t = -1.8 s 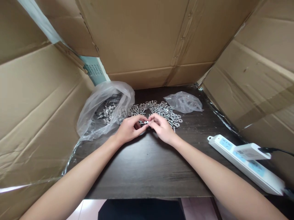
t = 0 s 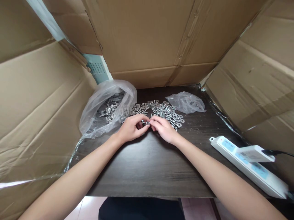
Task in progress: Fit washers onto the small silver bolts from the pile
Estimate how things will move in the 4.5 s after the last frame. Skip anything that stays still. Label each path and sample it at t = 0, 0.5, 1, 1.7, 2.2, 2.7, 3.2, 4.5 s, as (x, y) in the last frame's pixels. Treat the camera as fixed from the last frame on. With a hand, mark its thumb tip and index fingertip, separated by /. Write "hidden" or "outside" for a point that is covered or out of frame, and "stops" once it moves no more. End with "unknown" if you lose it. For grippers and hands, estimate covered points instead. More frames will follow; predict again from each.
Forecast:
right hand: (150, 121)/(153, 128) (149, 121)/(153, 128) (149, 121)/(153, 129) (153, 120)/(152, 124) (153, 121)/(157, 125) (155, 124)/(159, 129) (154, 125)/(163, 130) (150, 121)/(159, 129)

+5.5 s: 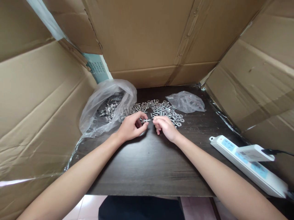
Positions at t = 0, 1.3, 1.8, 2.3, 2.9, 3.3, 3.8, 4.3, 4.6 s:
small silver washer: (153, 120) (148, 122) stops
right hand: (153, 121)/(159, 126) (148, 120)/(151, 127) stops

